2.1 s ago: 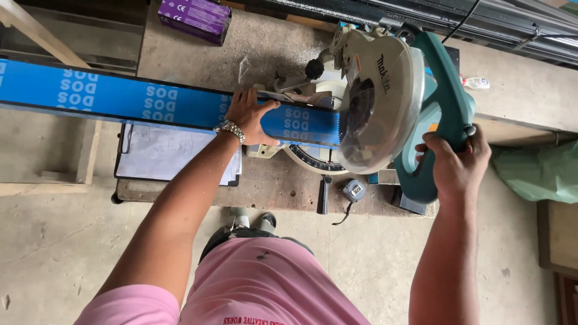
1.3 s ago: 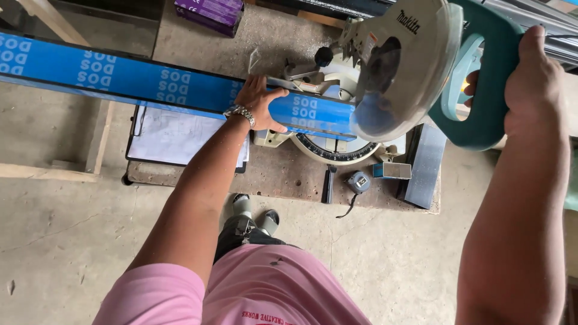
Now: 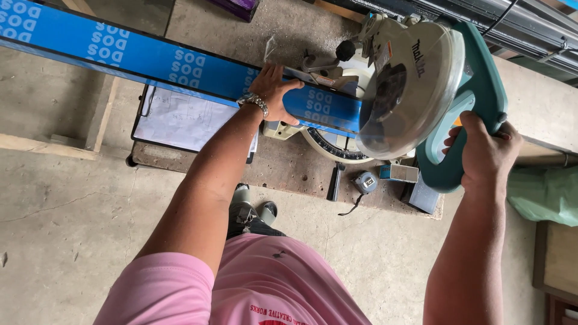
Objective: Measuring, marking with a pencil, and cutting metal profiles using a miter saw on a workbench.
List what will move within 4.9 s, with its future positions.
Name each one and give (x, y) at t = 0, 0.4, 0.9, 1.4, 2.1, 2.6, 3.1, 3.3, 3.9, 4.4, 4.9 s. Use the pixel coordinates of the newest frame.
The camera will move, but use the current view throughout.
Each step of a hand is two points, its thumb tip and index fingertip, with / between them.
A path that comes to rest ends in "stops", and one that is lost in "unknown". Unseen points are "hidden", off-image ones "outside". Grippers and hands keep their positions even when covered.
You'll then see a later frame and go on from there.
long metal profile with blue DOS film: (181, 69) (180, 66) (176, 65) (171, 64) (166, 60) (165, 63) (163, 76) (160, 80) (166, 93) (129, 70) (129, 70)
Makita miter saw head with teal handle: (435, 97) (434, 97) (434, 101) (427, 107) (419, 108) (465, 69) (495, 39) stops
small blue profile offcut: hidden hidden hidden hidden hidden (398, 124) (371, 116) (393, 150) (416, 131) (433, 118) (433, 118)
yellow pencil: hidden hidden hidden hidden hidden hidden hidden hidden (433, 160) (373, 182) (387, 178)
left hand: (297, 127)/(302, 85) (297, 127)/(302, 85) (297, 126)/(301, 85) (295, 125)/(299, 86) (296, 124)/(299, 85) (295, 125)/(300, 85) (293, 125)/(300, 82) (283, 125)/(297, 73) (292, 135)/(314, 94) (339, 172)/(340, 168) (373, 183)/(361, 187)
right hand: (466, 118)/(463, 125) (465, 122)/(459, 127) (459, 126)/(453, 137) (439, 137)/(437, 142) (422, 145)/(424, 150) (522, 56)/(510, 66) (365, 128)/(369, 125) (406, 154)/(408, 148) (416, 159)/(415, 161) (362, 200)/(371, 179) (361, 203)/(375, 176)

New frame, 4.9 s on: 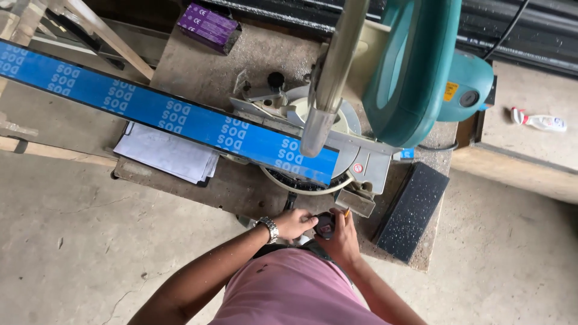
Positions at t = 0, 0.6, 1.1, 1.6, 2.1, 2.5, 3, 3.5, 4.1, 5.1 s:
tape measure: (325, 225) (264, 192) (209, 166) (216, 141) (191, 125) (280, 175) (364, 181) (362, 178) (364, 178) (245, 188)
yellow pencil: (347, 213) (266, 176) hidden hidden hidden hidden hidden (361, 162) (362, 164) (249, 163)
left hand: (316, 217)/(312, 220) (263, 190)/(254, 184) (43, 88)/(43, 92) (23, 69)/(23, 71) (8, 67)/(8, 67) (18, 70)/(1, 65) (89, 82)/(48, 69) (116, 85)/(95, 75) (116, 83)/(96, 74) (152, 131)/(157, 115)
right hand: (316, 237)/(332, 209) (241, 195)/(244, 172) unknown

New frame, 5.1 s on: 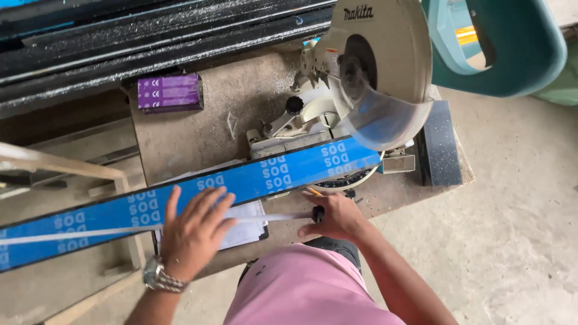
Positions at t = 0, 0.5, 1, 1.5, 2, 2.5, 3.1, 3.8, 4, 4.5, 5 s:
long metal profile with blue DOS film: (149, 209) (172, 205) (161, 200) (170, 192) (173, 184) (169, 182) (172, 184) stops
Makita miter saw head with teal handle: (433, 50) (433, 50) (433, 50) (420, 75) (405, 104) (407, 103) (402, 100) (387, 114) (387, 117) (382, 121) (380, 129)
tape measure: (319, 215) (399, 244) (365, 193) (375, 194) stops
yellow pencil: (313, 191) (413, 217) (378, 181) hidden hidden hidden hidden hidden hidden hidden (417, 145)
left hand: (231, 221)/(227, 203) (265, 212)/(269, 164) (269, 198)/(262, 153) (289, 184)/(275, 144) (289, 187)/(275, 145) (289, 189)/(275, 148) (283, 189)/(275, 147) stops
right hand: (302, 238)/(306, 193) (383, 243)/(395, 211) (369, 179)/(386, 171) unknown

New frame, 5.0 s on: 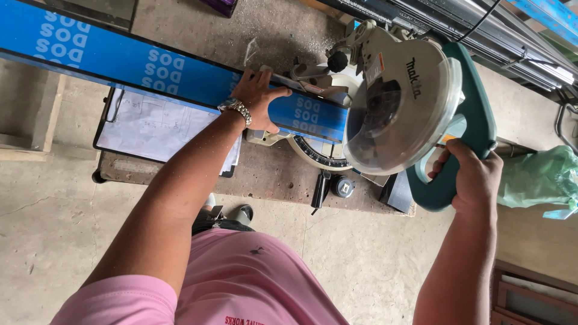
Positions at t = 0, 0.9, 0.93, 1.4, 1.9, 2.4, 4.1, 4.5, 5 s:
long metal profile with blue DOS film: (155, 70) (155, 69) (155, 70) (154, 69) (154, 69) (152, 68) (133, 60) (117, 69) (123, 69)
Makita miter saw head with teal handle: (429, 113) (429, 115) (430, 115) (428, 115) (425, 116) (421, 119) hidden (501, 62) (501, 62)
yellow pencil: (440, 146) (440, 146) (441, 146) (438, 147) (436, 148) (430, 152) hidden (430, 177) (391, 153)
left hand: (277, 136)/(290, 93) (278, 136)/(289, 93) (278, 136)/(289, 93) (278, 137)/(288, 93) (277, 137)/(288, 93) (277, 136)/(287, 93) (275, 133)/(286, 89) (160, 64)/(110, 50) (159, 80)/(159, 90)
right hand: (448, 141)/(448, 154) (447, 141)/(448, 156) (448, 140)/(449, 157) (445, 142)/(445, 157) (443, 144)/(441, 158) (437, 148)/(434, 160) unknown

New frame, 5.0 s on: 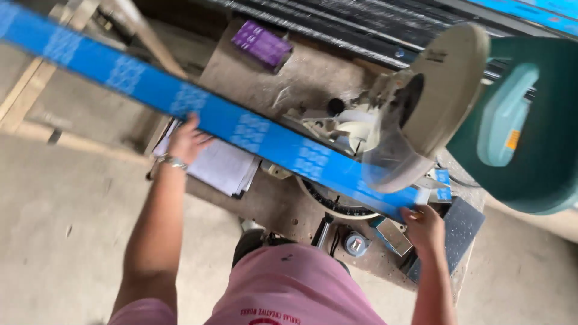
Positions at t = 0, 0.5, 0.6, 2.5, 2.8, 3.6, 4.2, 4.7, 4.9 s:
long metal profile with blue DOS film: (199, 107) (224, 119) stops
tape measure: (355, 244) (355, 244) (355, 244) (313, 191) (295, 166) (320, 186) (471, 230) stops
yellow pencil: (415, 212) (452, 252) (398, 250) hidden hidden (326, 170) (491, 220) (494, 219) (496, 219)
left hand: (196, 112)/(201, 120) (248, 141)/(230, 164) (257, 154)/(242, 174) (90, 84)/(92, 88) (113, 73)/(107, 76) (233, 155)/(246, 112) (238, 158)/(248, 108) stops
right hand: (402, 209)/(409, 208) (426, 235)/(427, 241) (378, 245)/(385, 241) unknown

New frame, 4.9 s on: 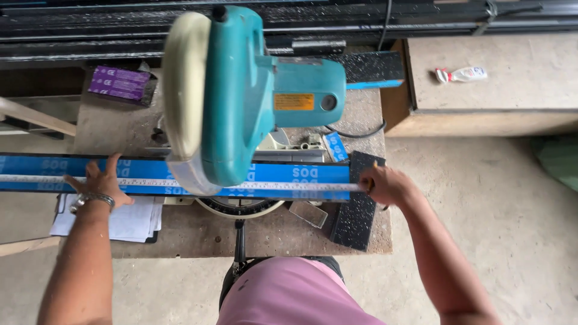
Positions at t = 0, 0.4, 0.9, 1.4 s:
long metal profile with blue DOS film: (135, 176) (135, 176) (135, 176) (142, 161)
tape measure: (368, 184) (300, 226) (228, 261) (273, 269)
yellow pencil: (375, 165) (306, 207) (238, 239) (282, 256)
left hand: (134, 205)/(115, 155) (74, 214)/(63, 194) (104, 261)/(54, 221) (83, 183)/(96, 183)
right hand: (368, 185)/(362, 190) (299, 227)/(293, 223) (193, 276)/(233, 232) (262, 254)/(278, 253)

